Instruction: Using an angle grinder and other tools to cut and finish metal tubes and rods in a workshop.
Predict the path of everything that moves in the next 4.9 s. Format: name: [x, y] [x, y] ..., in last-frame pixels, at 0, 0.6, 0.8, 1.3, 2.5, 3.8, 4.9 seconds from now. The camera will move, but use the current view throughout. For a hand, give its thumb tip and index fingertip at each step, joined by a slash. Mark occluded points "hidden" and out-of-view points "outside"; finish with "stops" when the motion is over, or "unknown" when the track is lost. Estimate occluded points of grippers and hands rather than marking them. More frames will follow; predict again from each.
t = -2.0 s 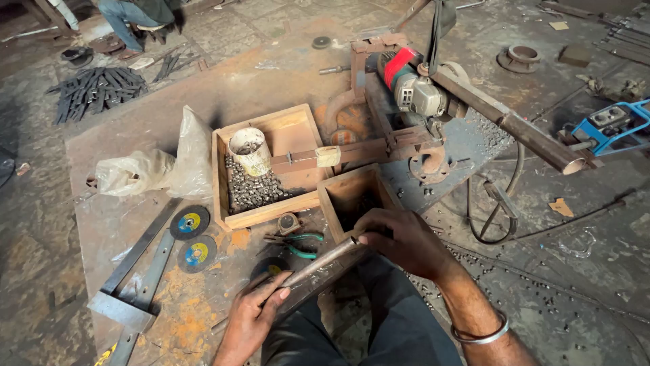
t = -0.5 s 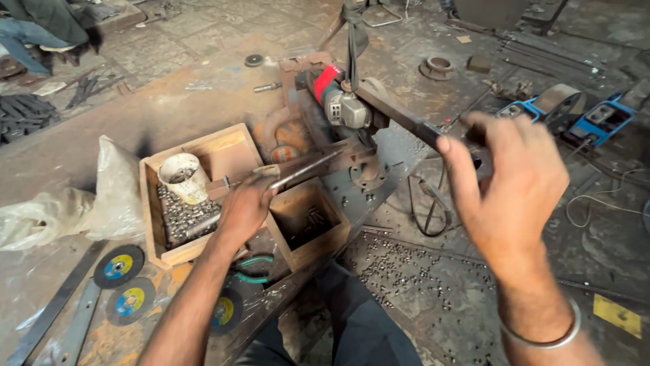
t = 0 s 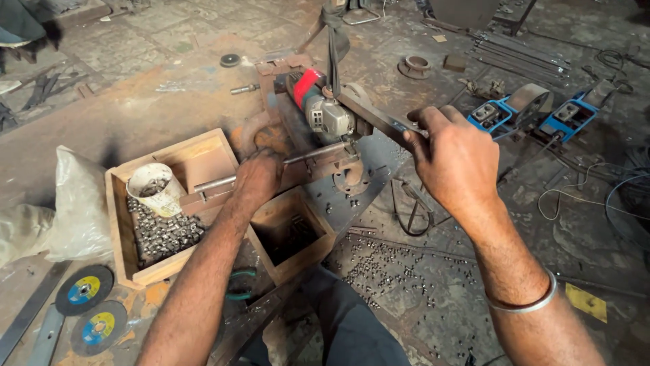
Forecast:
left hand: [282, 167]/[280, 165] [290, 165]/[289, 163] [301, 161]/[297, 161] [303, 163]/[286, 170] [297, 163]/[285, 166] [298, 163]/[286, 162] [299, 164]/[283, 166]
right hand: [405, 135]/[419, 122] [394, 153]/[415, 141] [393, 173]/[405, 146] [394, 183]/[402, 152] [393, 191]/[408, 171] [394, 192]/[406, 174] [412, 164]/[431, 149]

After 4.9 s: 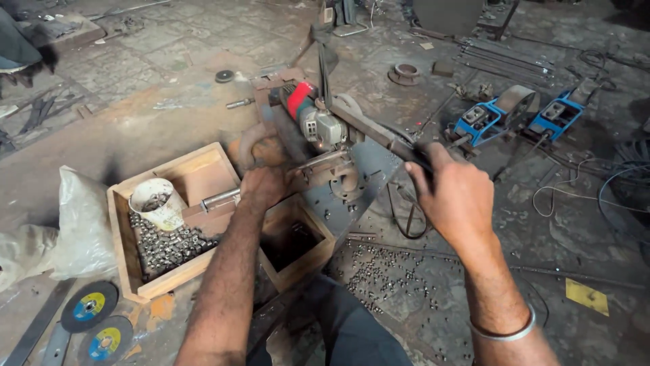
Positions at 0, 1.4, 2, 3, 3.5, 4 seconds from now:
shiny steel tube: [274, 178] [152, 300] outside outside outside outside
green-handled pliers: hidden [225, 298] [231, 281] [215, 288] [226, 258] [221, 301]
left hand: [297, 173]/[282, 177] [161, 309]/[154, 298] outside outside outside outside
right hand: [406, 170]/[424, 155] [247, 332]/[245, 316] [234, 294]/[238, 287] [233, 310]/[219, 311] [227, 274]/[218, 273] [247, 316]/[234, 299]

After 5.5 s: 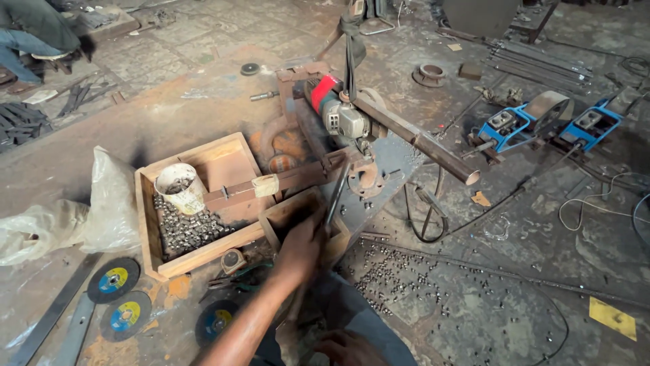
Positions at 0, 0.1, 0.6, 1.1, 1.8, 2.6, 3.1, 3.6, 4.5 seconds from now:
shiny steel tube: [322, 236] [326, 226] [329, 248] [201, 309] [209, 320] [219, 319] [216, 328] [212, 329] [274, 179]
left hand: [324, 227]/[327, 211] [336, 210]/[334, 207] [342, 237]/[346, 220] [203, 323]/[201, 301] [211, 330]/[210, 314] [219, 329]/[219, 314] [218, 335]/[217, 320] [215, 338]/[214, 317] [285, 181]/[283, 167]
right hand: [329, 362]/[319, 347] [322, 363]/[312, 350] outside/[321, 361] [297, 251]/[294, 238] [290, 242]/[290, 241] [279, 235]/[271, 228] [280, 249]/[274, 241] [287, 255]/[285, 250] [419, 146]/[452, 130]

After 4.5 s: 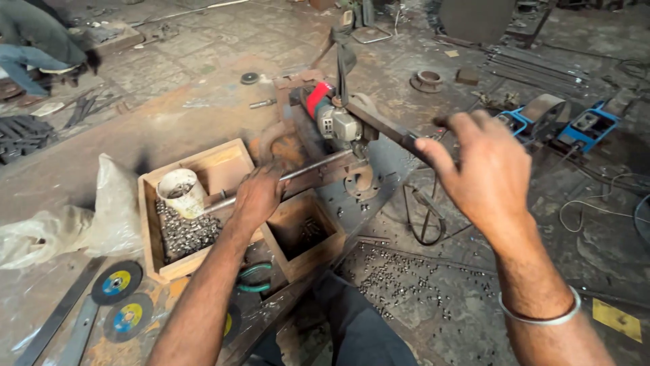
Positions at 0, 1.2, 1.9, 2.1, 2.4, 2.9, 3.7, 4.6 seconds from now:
shiny steel tube: [276, 180] [292, 171] stops
left hand: [287, 182]/[285, 168] [305, 167]/[304, 165] [312, 164]/[302, 167] [312, 164]/[305, 164] [306, 165]/[303, 165] [310, 164]/[298, 168] [308, 164]/[297, 169] [308, 162]/[302, 165]
right hand: [418, 141]/[449, 125] [402, 160]/[422, 140] [405, 184]/[412, 152] stops

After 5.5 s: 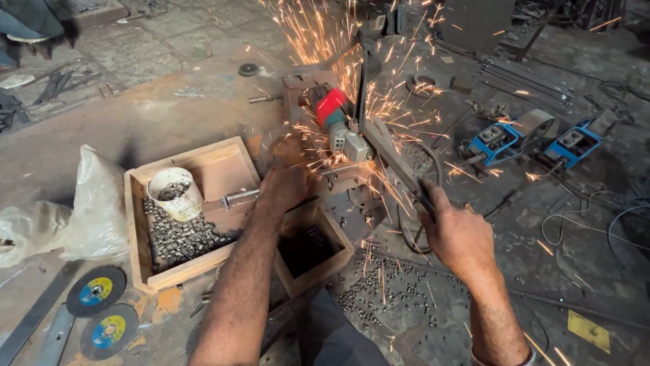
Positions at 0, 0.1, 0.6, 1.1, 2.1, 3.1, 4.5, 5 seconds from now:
shiny steel tube: [291, 181] [292, 180] [291, 181] [293, 182] [294, 182] [293, 179] outside outside
green-handled pliers: hidden hidden hidden hidden hidden [256, 303] [227, 293] [230, 276]
left hand: [319, 177]/[307, 179] [320, 177]/[307, 177] [320, 176]/[310, 174] [321, 178]/[305, 180] [319, 179]/[302, 184] [302, 181]/[299, 177] outside outside
right hand: [421, 217]/[429, 181] [421, 217]/[429, 180] [419, 217]/[429, 184] [420, 218]/[427, 183] [423, 209]/[436, 175] [417, 302]/[429, 288] [222, 296]/[225, 300] [232, 289]/[232, 286]

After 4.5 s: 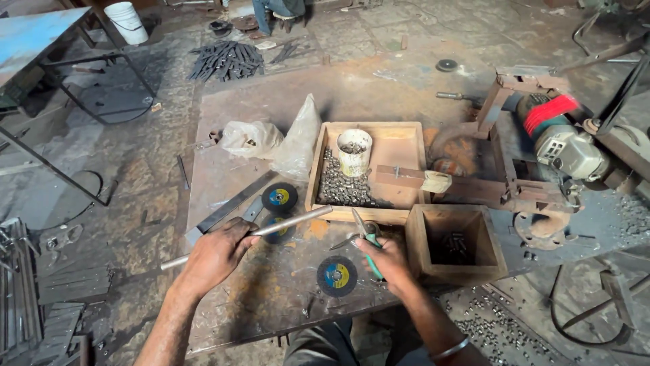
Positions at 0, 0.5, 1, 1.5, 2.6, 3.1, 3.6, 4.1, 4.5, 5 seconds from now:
shiny steel tube: [249, 237] [256, 232] [264, 233] [268, 236] [332, 232] [502, 241] [515, 254] [380, 250] [334, 260] [340, 258]
green-handled pliers: [368, 241] [377, 230] [359, 235] [359, 237] [362, 242] [352, 242] [357, 240] [363, 245] [369, 252] [369, 252]
left hand: [257, 241]/[252, 231] [264, 236]/[259, 228] [272, 237]/[265, 228] [277, 240]/[272, 232] [330, 239]/[320, 238] [516, 235]/[523, 221] [531, 244]/[538, 239] [384, 261]/[385, 236] [333, 265]/[335, 246] [341, 263]/[343, 245]
right hand: [359, 243]/[358, 248] [369, 242]/[370, 239] [359, 263]/[348, 241] [367, 264]/[354, 249] [357, 256]/[363, 246] [424, 260]/[427, 268] [422, 249]/[434, 247] [365, 263]/[368, 248] [431, 229]/[429, 220] [434, 253]/[420, 246]

